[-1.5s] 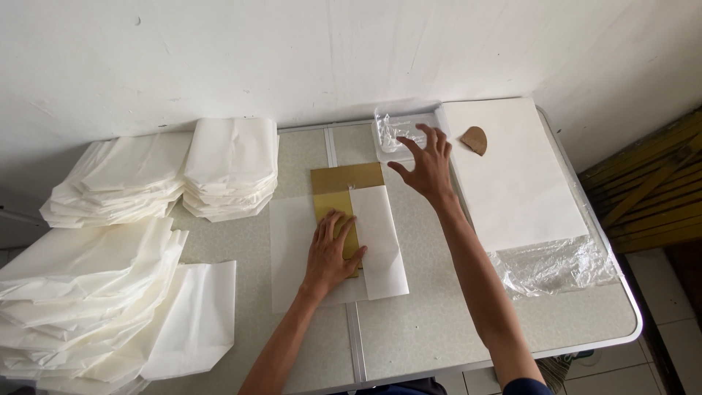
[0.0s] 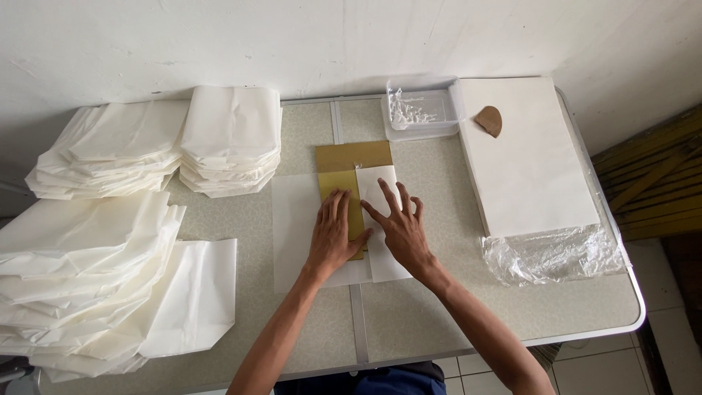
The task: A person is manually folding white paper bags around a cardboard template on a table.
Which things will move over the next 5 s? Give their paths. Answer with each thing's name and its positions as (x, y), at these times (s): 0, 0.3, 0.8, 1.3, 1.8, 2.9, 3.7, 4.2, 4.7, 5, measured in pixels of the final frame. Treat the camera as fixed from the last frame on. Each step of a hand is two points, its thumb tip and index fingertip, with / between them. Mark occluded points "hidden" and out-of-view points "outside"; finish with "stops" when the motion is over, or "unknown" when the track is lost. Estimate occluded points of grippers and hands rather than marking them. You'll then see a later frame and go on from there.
white paper sheet: (344, 228) (344, 227) (341, 229) (343, 228) (341, 227) (337, 217) (340, 219) (339, 214) stops
right hand: (396, 226)/(364, 206) (394, 214)/(364, 192) (389, 222)/(364, 200) (383, 193)/(358, 174) (395, 218)/(365, 204) (393, 220)/(363, 201) (376, 178)/(353, 164) (393, 207)/(365, 186) (384, 228)/(360, 205) (382, 223)/(357, 197)

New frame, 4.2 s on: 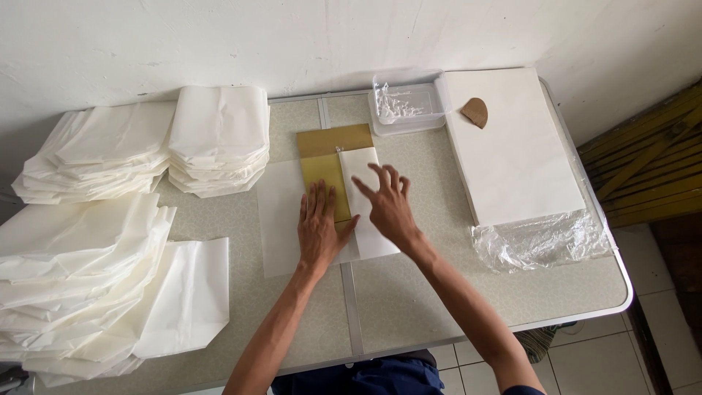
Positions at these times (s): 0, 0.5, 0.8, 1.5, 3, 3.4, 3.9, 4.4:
left hand: (359, 218)/(335, 189) (363, 227)/(335, 187) (364, 226)/(335, 187) (363, 223)/(334, 186) (364, 221)/(335, 186) (364, 222)/(335, 186) (366, 228)/(335, 187) (366, 232)/(334, 187)
right hand: (383, 201)/(354, 181) (374, 222)/(350, 200) (373, 217)/(347, 192) (386, 136)/(395, 110) (369, 194)/(350, 199) (372, 193)/(351, 199) (375, 192)/(355, 201) (376, 194)/(353, 208)

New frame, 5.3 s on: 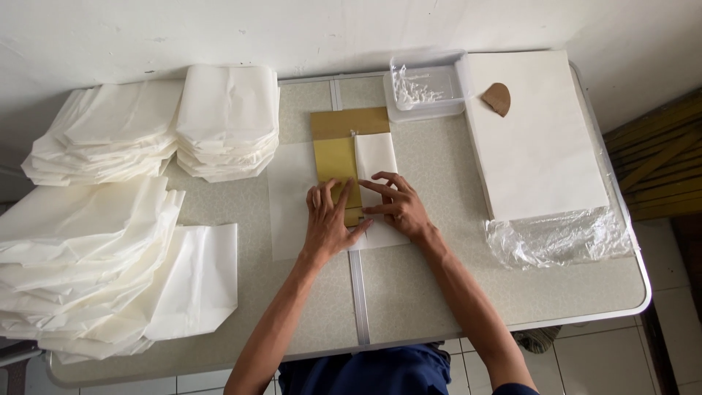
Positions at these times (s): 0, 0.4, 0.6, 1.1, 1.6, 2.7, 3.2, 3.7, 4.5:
white paper sheet: (339, 194) (337, 193) (337, 194) (338, 194) (339, 193) (341, 180) stops
left hand: (371, 225)/(352, 182) (369, 216)/(351, 183) (361, 206)/(349, 184) (361, 211)/(353, 180) (363, 210)/(351, 184) (366, 211)/(368, 189) (365, 213)/(361, 191) stops
right hand: (384, 193)/(363, 212) (391, 191)/(364, 206) (377, 195)/(365, 179) (367, 214)/(356, 189) (377, 194)/(376, 166) (410, 114)/(410, 102) (400, 136)/(394, 124) (384, 185)/(369, 191) (394, 188)/(371, 200)

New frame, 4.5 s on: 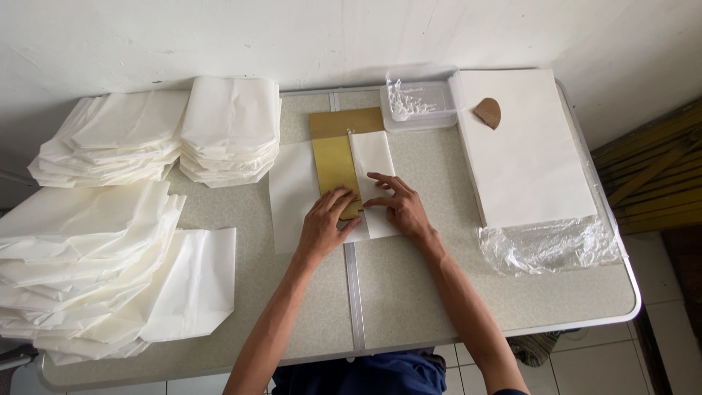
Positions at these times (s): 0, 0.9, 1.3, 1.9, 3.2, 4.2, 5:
right hand: (390, 195)/(367, 206) (382, 207)/(369, 216) (390, 201)/(364, 211) (396, 195)/(364, 192) (370, 143)/(339, 118) (374, 146)/(346, 113) (374, 144)/(348, 113)

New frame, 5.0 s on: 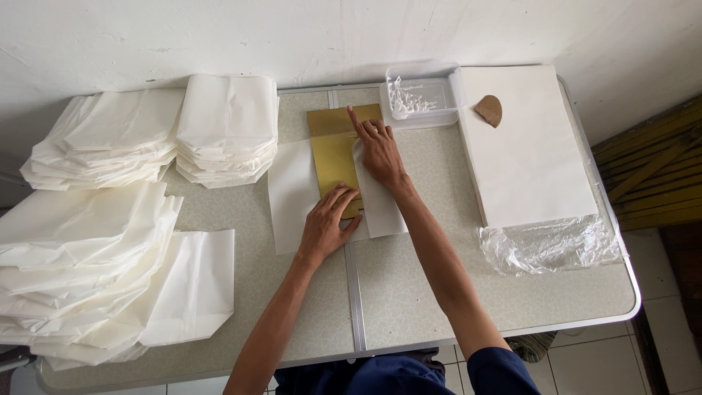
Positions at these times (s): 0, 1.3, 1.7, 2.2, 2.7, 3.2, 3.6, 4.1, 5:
right hand: (375, 142)/(348, 111) (396, 120)/(406, 106) (406, 119)/(404, 102) (385, 200)/(368, 202) (385, 199)/(364, 215) (388, 204)/(368, 218) (392, 206)/(365, 217) (380, 226)/(366, 236) (378, 212)/(371, 203)

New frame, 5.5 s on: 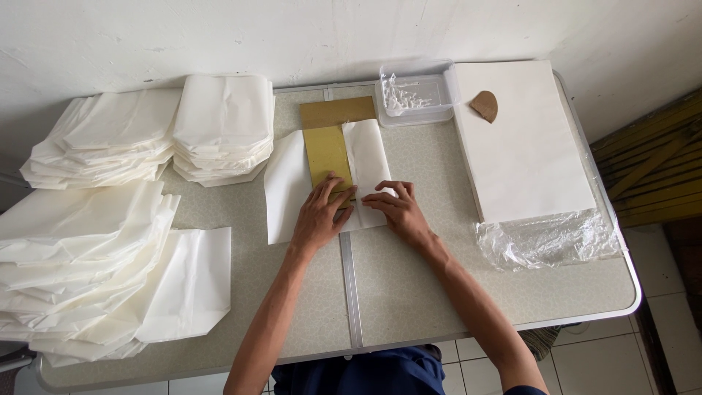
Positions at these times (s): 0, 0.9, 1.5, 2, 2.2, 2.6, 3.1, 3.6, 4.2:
white paper sheet: (331, 181) (332, 182) (331, 182) (336, 188) (331, 192) (340, 192) (351, 190) stops
left hand: (352, 206)/(356, 189) (353, 207)/(357, 191) (351, 207)/(357, 191) (355, 217)/(356, 185) (324, 193)/(316, 174) (293, 201)/(278, 198) (336, 195)/(324, 171) (353, 204)/(349, 181) (351, 208)/(347, 182)
right hand: (372, 204)/(366, 205) (385, 202)/(361, 211) (385, 209)/(363, 214) (385, 194)/(377, 172) (372, 204)/(370, 178) (381, 194)/(369, 173) (380, 197)/(369, 172) (380, 197)/(371, 170) (370, 172)/(360, 141)

